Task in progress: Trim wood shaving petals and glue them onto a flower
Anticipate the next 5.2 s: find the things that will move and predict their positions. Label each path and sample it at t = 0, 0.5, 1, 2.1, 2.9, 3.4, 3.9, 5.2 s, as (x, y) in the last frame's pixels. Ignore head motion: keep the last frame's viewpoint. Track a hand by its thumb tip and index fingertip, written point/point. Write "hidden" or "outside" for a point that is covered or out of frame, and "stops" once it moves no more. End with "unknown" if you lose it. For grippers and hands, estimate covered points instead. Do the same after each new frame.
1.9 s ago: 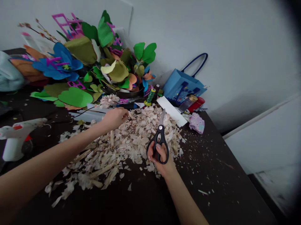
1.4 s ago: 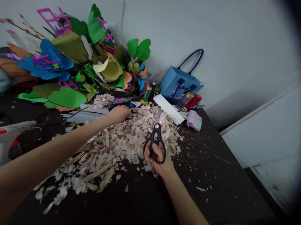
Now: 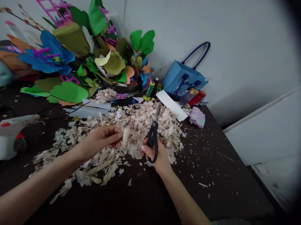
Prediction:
black-handled scissors: (154, 129) (139, 132) (143, 132) (141, 134) (143, 134) (145, 133) (143, 135) (141, 136)
pale wood shaving petal: (126, 137) (128, 144) (130, 146) (130, 149) (129, 146) (130, 146) (131, 148) (128, 148)
left hand: (125, 134)/(122, 138) (128, 145)/(126, 147) (125, 144)/(125, 144) (122, 147)/(127, 147) (124, 141)/(123, 145) (123, 145)/(125, 143) (121, 151)/(128, 150) (124, 144)/(124, 147)
right hand: (141, 146)/(145, 143) (126, 151)/(134, 147) (129, 151)/(134, 146) (128, 153)/(134, 149) (132, 151)/(135, 149) (132, 151)/(136, 148) (130, 154)/(135, 151) (130, 154)/(134, 152)

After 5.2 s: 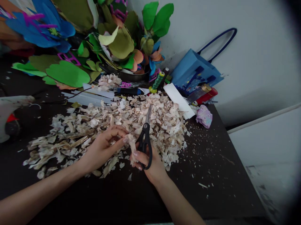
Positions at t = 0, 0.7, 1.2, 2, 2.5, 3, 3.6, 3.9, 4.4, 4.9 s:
black-handled scissors: (146, 131) (142, 136) (150, 148) (152, 149) (151, 147) (151, 147) (147, 143) (146, 142) (145, 142) (145, 137)
pale wood shaving petal: (132, 143) (123, 133) (125, 129) (122, 130) (121, 130) (122, 130) (121, 133) (121, 133) (122, 132) (116, 119)
left hand: (128, 139)/(127, 142) (124, 133)/(120, 134) (123, 134)/(126, 131) (121, 134)/(123, 122) (124, 138)/(126, 124) (123, 139)/(123, 124) (125, 140)/(122, 126) (125, 140)/(122, 125) (123, 134)/(123, 129) (114, 121)/(114, 123)
right hand: (133, 150)/(137, 148) (137, 157)/(139, 150) (150, 168)/(156, 160) (163, 158)/(165, 155) (164, 156)/(165, 152) (164, 155)/(165, 150) (160, 151)/(161, 150) (160, 149)/(161, 149) (158, 148)/(160, 148) (155, 146)/(158, 145)

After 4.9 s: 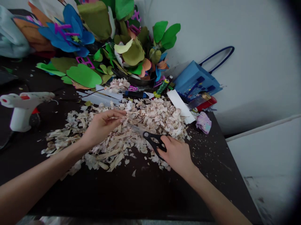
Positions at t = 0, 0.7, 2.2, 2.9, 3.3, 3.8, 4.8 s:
black-handled scissors: (149, 137) (146, 122) (151, 124) (153, 124) (153, 123) (150, 125) (142, 133)
pale wood shaving petal: (126, 118) (132, 133) (136, 138) (136, 141) (136, 141) (135, 141) (126, 121)
left hand: (125, 120)/(124, 121) (133, 139)/(133, 129) (136, 141)/(133, 140) (137, 140)/(135, 144) (139, 138)/(134, 145) (138, 139)/(132, 144) (127, 121)/(123, 124)
right hand: (158, 145)/(162, 145) (132, 139)/(137, 135) (138, 140)/(141, 137) (139, 140)/(143, 138) (139, 140)/(143, 137) (136, 141)/(140, 138) (144, 147)/(137, 150)

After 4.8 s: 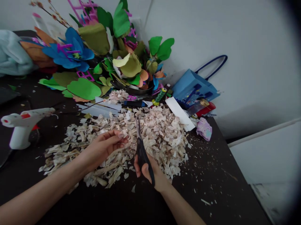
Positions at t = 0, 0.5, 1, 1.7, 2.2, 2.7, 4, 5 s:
black-handled scissors: (140, 146) (132, 157) (132, 158) (133, 158) (134, 157) (139, 152) (147, 144) (149, 142)
pale wood shaving petal: (124, 134) (122, 131) (122, 132) (122, 132) (122, 132) (124, 135) (137, 161) (135, 163)
left hand: (125, 135)/(122, 137) (123, 133)/(119, 135) (123, 134)/(121, 135) (124, 133)/(121, 135) (125, 133)/(121, 135) (125, 135)/(121, 137) (136, 159)/(137, 158) (137, 161)/(134, 163)
right hand: (142, 164)/(136, 164) (131, 178)/(131, 175) (129, 176)/(132, 176) (128, 174)/(133, 175) (130, 174)/(135, 175) (137, 168)/(139, 171) (136, 166)/(141, 162) (137, 163)/(141, 158)

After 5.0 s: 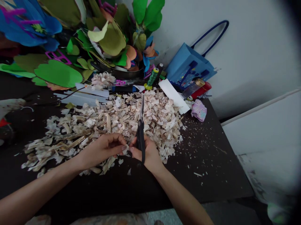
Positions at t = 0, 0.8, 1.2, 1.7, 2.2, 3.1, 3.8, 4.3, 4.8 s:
black-handled scissors: (141, 128) (130, 143) (125, 147) (123, 149) (123, 148) stops
pale wood shaving petal: (127, 149) (114, 126) (109, 119) (108, 120) (108, 121) (108, 121) (107, 121) (109, 121) (110, 121)
left hand: (128, 147)/(126, 150) (116, 126)/(113, 128) (108, 119)/(105, 122) (109, 121)/(106, 123) (110, 122)/(108, 125) stops
right hand: (128, 150)/(134, 144) (129, 166)/(127, 160) (121, 169)/(124, 165) (117, 169)/(123, 167) (117, 168)/(122, 166) (117, 166)/(124, 166) (118, 165)/(125, 166) (118, 164)/(126, 165) (122, 168)/(126, 166)

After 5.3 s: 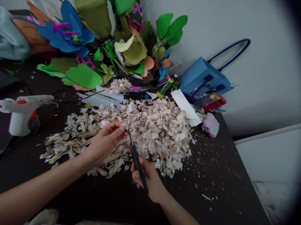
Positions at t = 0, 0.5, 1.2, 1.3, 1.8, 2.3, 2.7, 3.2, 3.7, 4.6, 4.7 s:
black-handled scissors: (134, 152) (135, 152) (137, 153) (138, 154) (146, 144) (158, 138) (153, 139) (154, 138) (154, 138) (156, 139) (152, 141)
pale wood shaving petal: (125, 126) (125, 126) (125, 126) (124, 126) (130, 137) (136, 158) (137, 163) (138, 160) (138, 160) (137, 151) (136, 146)
left hand: (126, 127)/(123, 128) (127, 127)/(124, 128) (126, 126)/(122, 127) (126, 126)/(122, 127) (132, 137)/(128, 139) (140, 158)/(135, 160) (142, 165)/(135, 166) (142, 165)/(135, 164) (143, 160)/(136, 163) (141, 152)/(135, 154) (138, 146)/(133, 149)
right hand: (129, 172)/(133, 174) (130, 171)/(134, 173) (132, 173)/(137, 173) (132, 172)/(138, 173) (143, 163)/(142, 164) (141, 158)/(146, 153) (139, 161)/(144, 156) (139, 158)/(144, 154) (138, 159)/(144, 154) (145, 157)/(145, 156) (149, 161)/(143, 159)

